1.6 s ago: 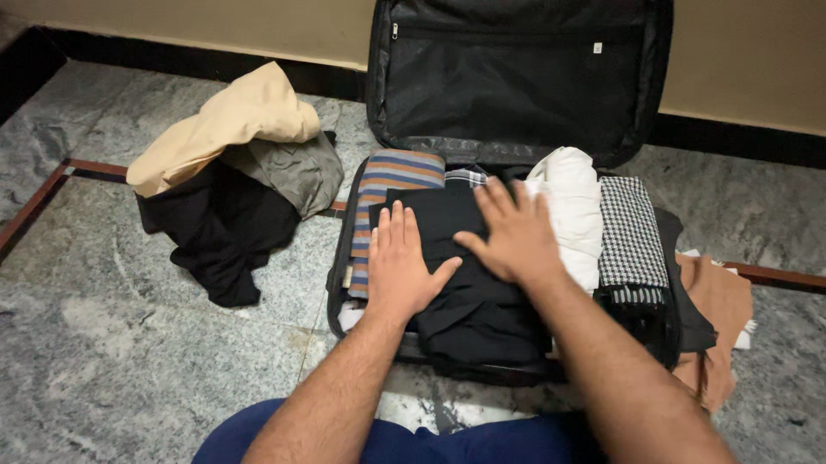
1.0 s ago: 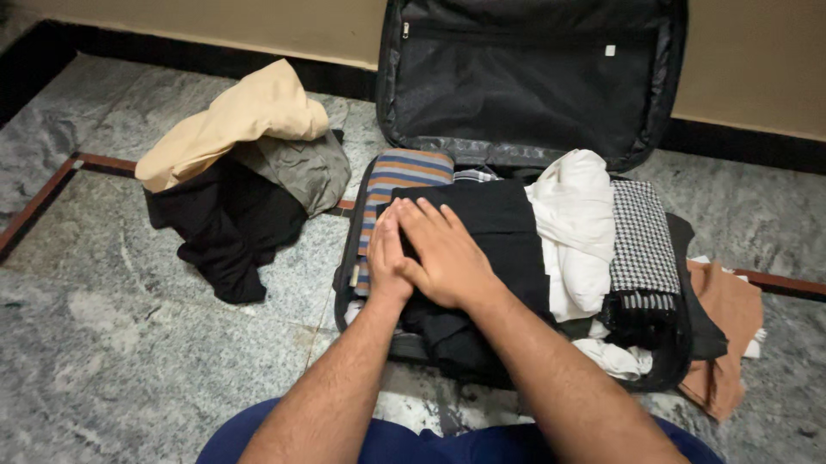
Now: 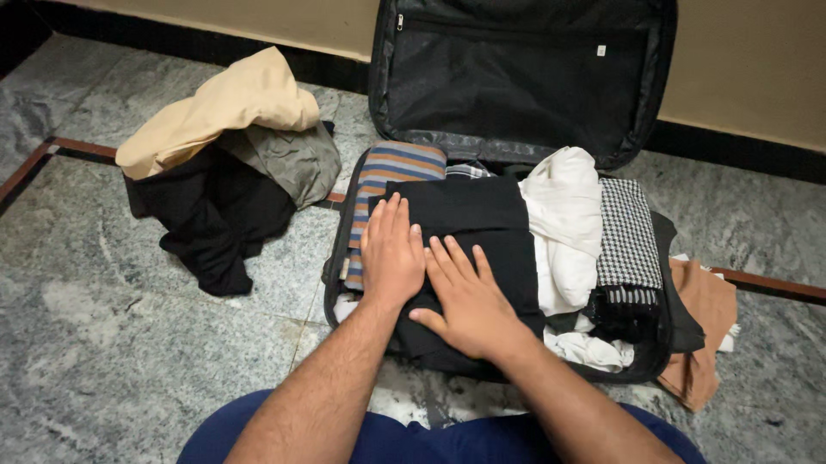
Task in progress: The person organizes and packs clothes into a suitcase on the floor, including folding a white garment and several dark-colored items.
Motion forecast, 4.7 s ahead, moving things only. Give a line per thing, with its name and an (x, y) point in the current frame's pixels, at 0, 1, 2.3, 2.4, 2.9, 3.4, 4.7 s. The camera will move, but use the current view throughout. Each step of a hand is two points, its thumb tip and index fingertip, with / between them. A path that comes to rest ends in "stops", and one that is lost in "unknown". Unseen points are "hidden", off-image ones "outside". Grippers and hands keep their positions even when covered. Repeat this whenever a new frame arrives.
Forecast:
right hand: (416, 316)/(431, 249) (416, 399)/(409, 319) (422, 343)/(432, 270) (419, 312)/(429, 246) (479, 303)/(482, 241) (442, 278)/(460, 220) (435, 359)/(443, 295)

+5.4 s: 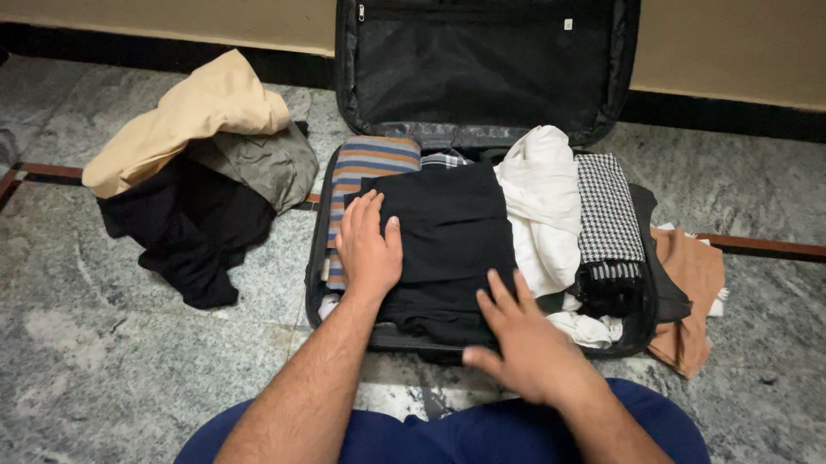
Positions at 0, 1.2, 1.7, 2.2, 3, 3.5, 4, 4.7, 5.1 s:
black folded garment: (441, 253) (436, 254) (445, 258) (572, 257) (440, 265) (451, 262) (461, 268) stops
left hand: (394, 221)/(379, 195) (395, 222)/(379, 200) (425, 237)/(401, 202) (539, 344)/(495, 235) (392, 228)/(350, 193) (435, 256)/(408, 195) (431, 250)/(392, 186) (452, 264)/(386, 189) (434, 248)/(392, 188)
right hand: (464, 344)/(481, 281) (476, 272)/(500, 254) (477, 272)/(485, 241) (484, 371)/(495, 306) (489, 260)/(504, 223) (427, 247)/(445, 185) (405, 254)/(413, 193) (446, 226)/(470, 155) (390, 245)/(392, 187)

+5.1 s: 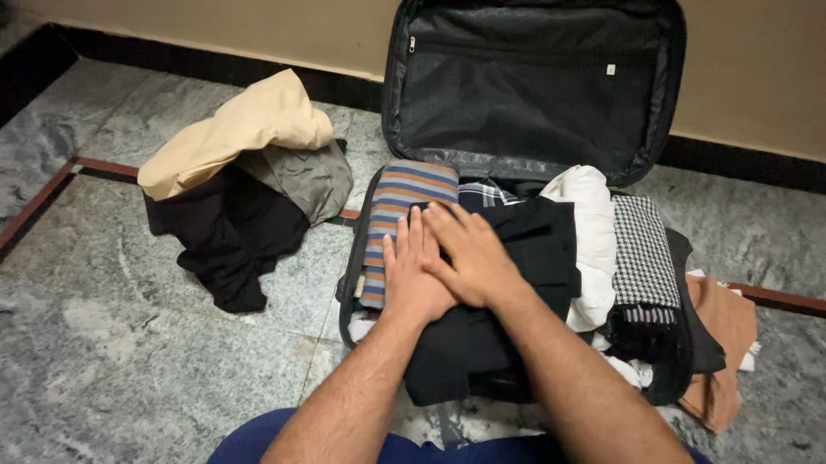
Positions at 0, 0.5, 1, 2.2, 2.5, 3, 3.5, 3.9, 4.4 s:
black folded garment: (490, 294) (483, 291) (482, 290) (486, 289) (488, 287) (486, 286) (490, 284) (489, 281) (481, 276)
left hand: (463, 273)/(428, 210) (483, 292)/(420, 210) (442, 257)/(418, 207) (440, 255)/(420, 215) (438, 255)/(417, 215) (439, 253)/(417, 214) (441, 254)/(419, 213) (441, 255)/(419, 212) (481, 298)/(458, 287)
right hand: (422, 266)/(429, 209) (537, 241)/(570, 197) (447, 343)/(452, 277) (549, 312)/(560, 322) (461, 335)/(450, 318) (561, 313)/(544, 313) (486, 328)/(494, 303) (467, 345)/(470, 328) (478, 300)/(485, 285)

